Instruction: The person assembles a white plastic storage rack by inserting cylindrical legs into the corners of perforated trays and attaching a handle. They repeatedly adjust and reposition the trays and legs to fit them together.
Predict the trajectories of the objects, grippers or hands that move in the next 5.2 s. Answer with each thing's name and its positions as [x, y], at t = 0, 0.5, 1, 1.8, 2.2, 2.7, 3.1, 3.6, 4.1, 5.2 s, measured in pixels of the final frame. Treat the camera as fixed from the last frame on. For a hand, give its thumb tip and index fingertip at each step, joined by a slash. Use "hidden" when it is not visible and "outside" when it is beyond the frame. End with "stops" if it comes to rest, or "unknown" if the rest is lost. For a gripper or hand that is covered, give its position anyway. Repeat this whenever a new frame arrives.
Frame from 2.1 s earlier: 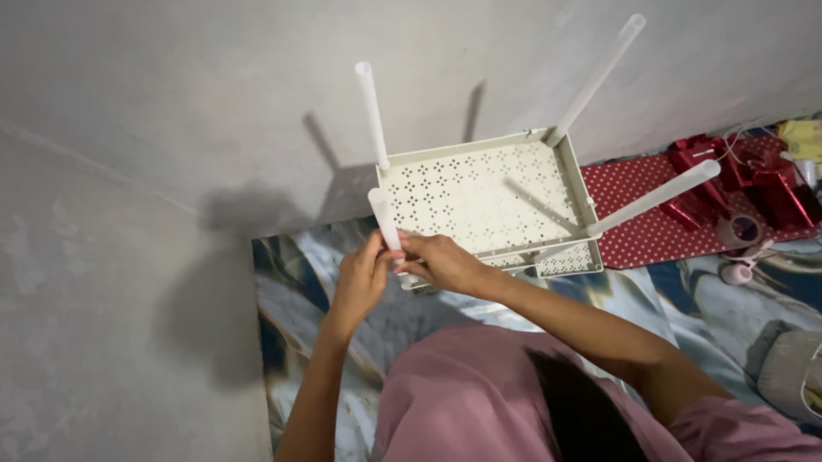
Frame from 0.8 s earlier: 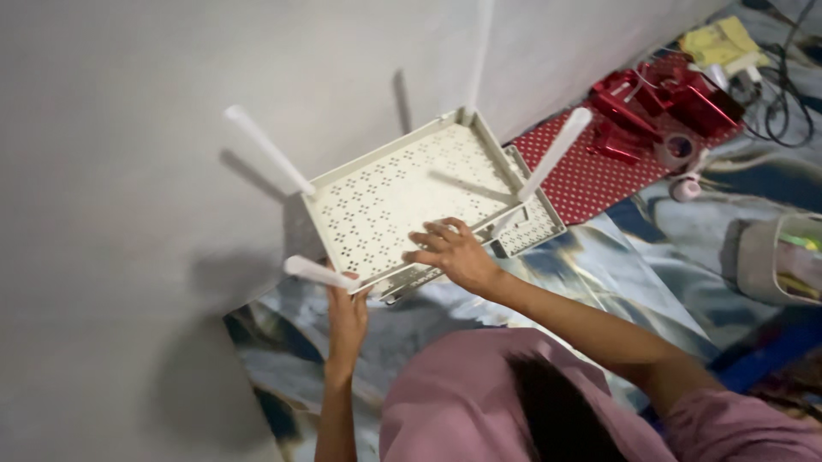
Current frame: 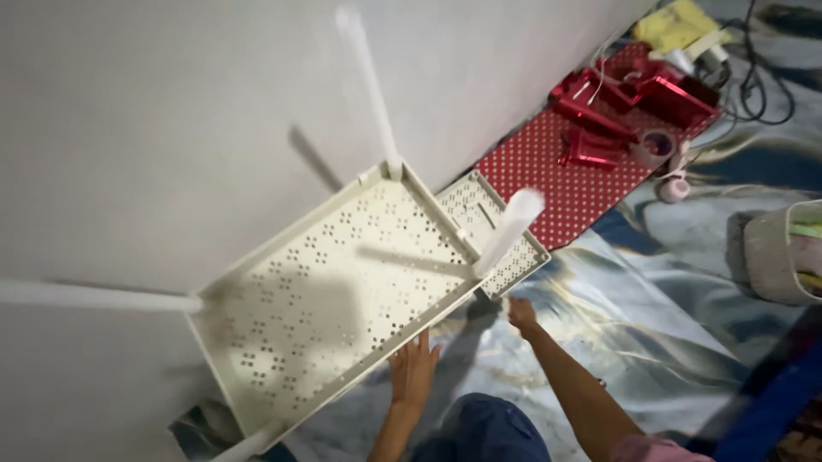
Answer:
white perforated tray: [488, 234] [513, 233] [597, 213] [478, 51] [270, 197] [285, 200] [293, 204] [272, 225] [276, 231] [236, 249]
white U-shaped handle: [485, 213] [501, 218] [598, 202] [445, 19] [186, 193] [209, 195] [220, 199] [197, 210] [210, 212] [103, 297]
white U-shaped handle: hidden hidden [575, 231] [449, 111] [200, 307] [225, 302] [233, 306] [205, 321] [221, 315] [90, 450]
white cylindrical leg: [244, 447] [244, 447] [244, 447] [244, 447] [244, 447] [244, 447] [244, 447] [244, 447] [244, 447] outside
left hand: [439, 348]/[423, 324] [457, 351]/[459, 319] [509, 381]/[514, 343] [40, 447]/[78, 332] outside outside/[3, 439] outside/[14, 435] outside/[5, 437] outside/[16, 424] outside/[118, 461]
right hand: [505, 286]/[502, 298] [494, 286]/[499, 287] [653, 288]/[660, 292] [704, 100]/[677, 125] [430, 177]/[450, 175] [432, 167]/[448, 156] [436, 168]/[469, 145] [421, 184]/[439, 171] [435, 188]/[446, 181] outside

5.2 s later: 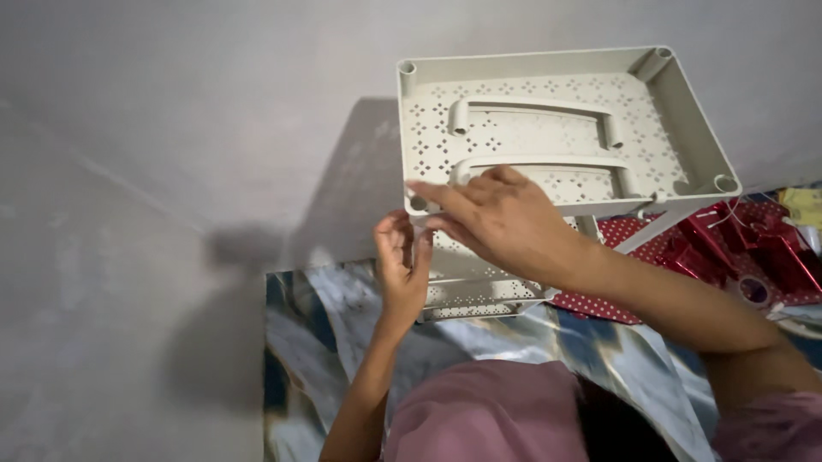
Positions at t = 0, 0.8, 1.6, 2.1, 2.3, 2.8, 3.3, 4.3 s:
white plastic tiered rack: [478, 285] [478, 285] [478, 285] [478, 285] [478, 285] [478, 285] [456, 244] [503, 278]
white perforated tray: [555, 132] [545, 134] [558, 120] [552, 110] [550, 114] [550, 116] [587, 125] [647, 156]
white U-shaped handle: [537, 105] [523, 103] [586, 94] [479, 91] [465, 99] [459, 102] [513, 100] [608, 134]
white U-shaped handle: [546, 162] [536, 162] [544, 150] [540, 140] [537, 144] [534, 149] [585, 152] [642, 199]
white cylindrical leg: [419, 244] [404, 248] [398, 199] stops
left hand: [426, 238]/[406, 213] [422, 239]/[414, 223] [416, 104]/[396, 64] [417, 100]/[414, 72] [423, 102]/[417, 74] [414, 98]/[410, 79] [446, 107]/[437, 89] [480, 189]/[471, 161]
right hand: [437, 230]/[417, 180] [460, 231]/[409, 198] [438, 107]/[424, 78] [427, 56]/[405, 42] [421, 59]/[402, 45] [413, 61]/[396, 46] [454, 65]/[440, 62] [495, 156]/[470, 150]

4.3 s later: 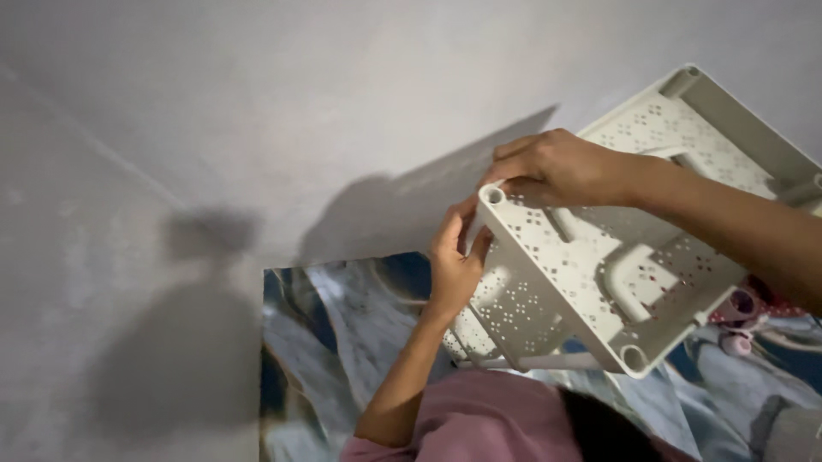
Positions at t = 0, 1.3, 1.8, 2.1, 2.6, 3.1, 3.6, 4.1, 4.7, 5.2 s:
white plastic tiered rack: [507, 314] hidden [521, 324] [521, 324] [521, 324] [521, 324] [515, 311] [519, 303] [576, 299] [576, 299]
white perforated tray: [655, 218] [593, 232] [603, 218] [577, 214] [560, 217] [584, 217] [563, 212] [546, 197] [549, 183] [550, 195]
white U-shaped handle: [616, 193] [593, 193] [622, 184] [622, 184] [622, 184] [622, 184] [584, 177] [567, 164] [562, 150] [750, 81]
white U-shaped handle: [649, 257] [549, 254] [584, 243] [584, 243] [584, 243] [584, 243] [535, 231] [526, 221] [535, 212] [535, 212]
left hand: [489, 229]/[481, 202] [425, 103]/[422, 70] [738, 179]/[815, 166] [743, 179]/[760, 185] [720, 175]/[748, 184] [668, 143]/[742, 118] [461, 125]/[485, 94] [422, 135]/[462, 99] [548, 258]/[538, 222] [586, 285]/[596, 248]
right hand: [505, 201]/[481, 194] [784, 191]/[697, 201] [708, 216]/[699, 187] [688, 210]/[691, 182] [685, 214]/[688, 185] [752, 183]/[746, 150] [711, 192]/[686, 153] [678, 144]/[655, 117] [571, 163]/[567, 137] [729, 94]/[715, 90]

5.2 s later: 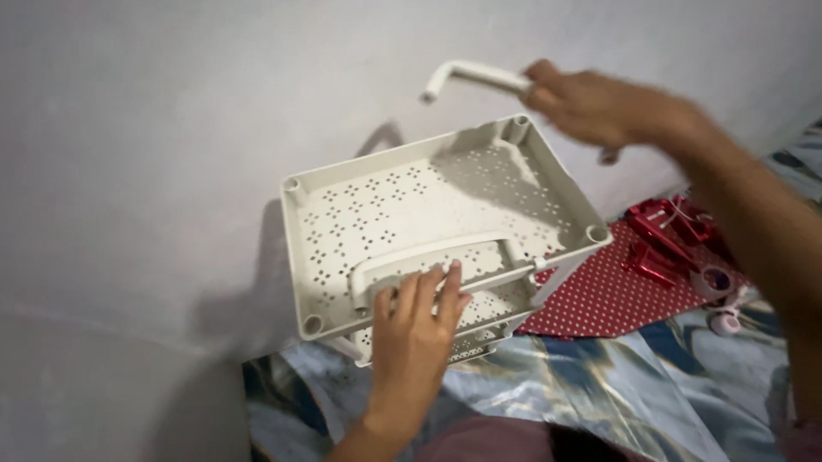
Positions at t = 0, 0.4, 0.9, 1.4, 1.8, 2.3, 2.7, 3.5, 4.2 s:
white perforated tray: [430, 225] [439, 220] [440, 223] [443, 224] [441, 228] [437, 227] [435, 227] [424, 225] [408, 231]
white U-shaped handle: [527, 87] [636, 79] [629, 96] [602, 134] [604, 140] [613, 135] [603, 138] [526, 168] [526, 168]
white U-shaped handle: [430, 248] [430, 248] [430, 248] [430, 248] [430, 248] [430, 248] [430, 248] [415, 244] [341, 141]
left hand: [466, 304]/[463, 266] [569, 288]/[599, 240] [583, 270]/[619, 228] [592, 262]/[610, 233] [597, 263]/[614, 230] [596, 264]/[608, 242] [595, 267]/[607, 244] [451, 289]/[435, 264] [408, 237]/[368, 205]
right hand: [532, 99]/[530, 97] [619, 79]/[630, 87] [607, 103]/[616, 100] [578, 140]/[589, 120] [569, 145]/[582, 132] [566, 131]/[575, 133] [566, 141]/[573, 140] [422, 250]/[421, 232] [340, 153]/[334, 140]

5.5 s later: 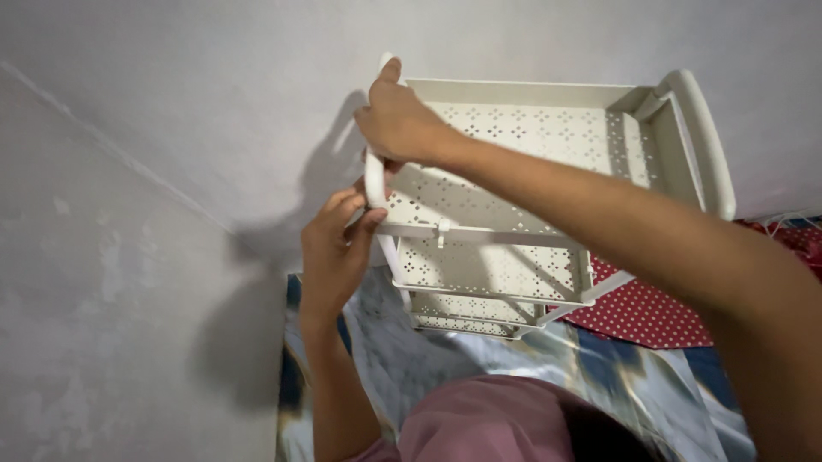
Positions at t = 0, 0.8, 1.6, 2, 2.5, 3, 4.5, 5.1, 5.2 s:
white perforated tray: [533, 164] [548, 161] [557, 160] [557, 160] [557, 160] [563, 155] [538, 161] stops
white U-shaped handle: [704, 139] [704, 139] [728, 120] [730, 112] [743, 112] [730, 110] [735, 85] [777, 63] outside
white U-shaped handle: [378, 131] [388, 145] [397, 151] [399, 151] [406, 134] [406, 147] stops
left hand: [383, 207]/[381, 189] [408, 217]/[404, 194] [406, 214]/[369, 165] [430, 197]/[392, 151] [492, 157]/[452, 112] [648, 242]/[609, 142] [561, 211]/[586, 165] [556, 218]/[583, 163] [555, 217]/[582, 161]
right hand: [366, 112]/[407, 64] [386, 140]/[408, 75] [646, 145]/[692, 77] [713, 148]/[733, 98] [683, 121]/[722, 72] [660, 63]/[688, 48] [719, 117]/[732, 102] [760, 89]/[764, 80] outside

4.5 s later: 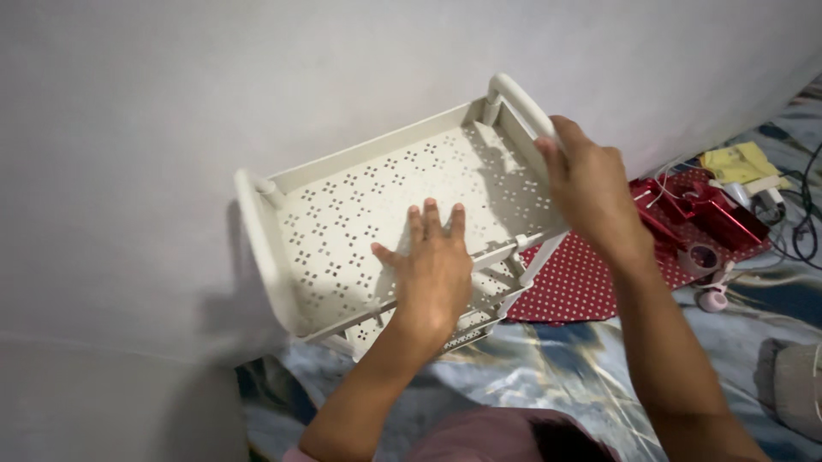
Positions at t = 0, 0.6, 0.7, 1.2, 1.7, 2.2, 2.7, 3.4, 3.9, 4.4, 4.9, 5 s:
white perforated tray: [405, 218] [402, 216] [404, 219] [398, 211] [394, 220] [385, 219] [396, 220] [404, 223] [408, 214] [407, 222] [383, 233] [383, 235]
white U-shaped handle: [537, 122] [561, 98] [608, 70] [426, 171] [383, 215] [352, 240] stops
white U-shaped handle: [263, 250] [263, 250] [263, 250] [263, 250] [263, 250] [231, 250] [235, 256] [240, 247] [224, 260] [210, 238] [357, 236] [387, 245]
left hand: [443, 259]/[453, 207] [441, 267]/[450, 206] [440, 266]/[448, 204] [454, 274]/[432, 216] [288, 333]/[254, 294] [261, 347]/[270, 316] [269, 350]/[276, 318] [277, 352]/[284, 316] [289, 346]/[291, 313] [278, 334]/[255, 298] [304, 347]/[245, 314] [280, 357]/[225, 322]
right hand: [543, 143]/[551, 124] [563, 115]/[567, 103] [605, 97]/[606, 78] [458, 177]/[446, 157] [381, 210]/[376, 182] [194, 264]/[209, 295] [201, 260]/[221, 296] [201, 257]/[226, 295] [189, 277]/[221, 310] [179, 259]/[210, 295] [355, 254]/[343, 223] [394, 259]/[378, 230]

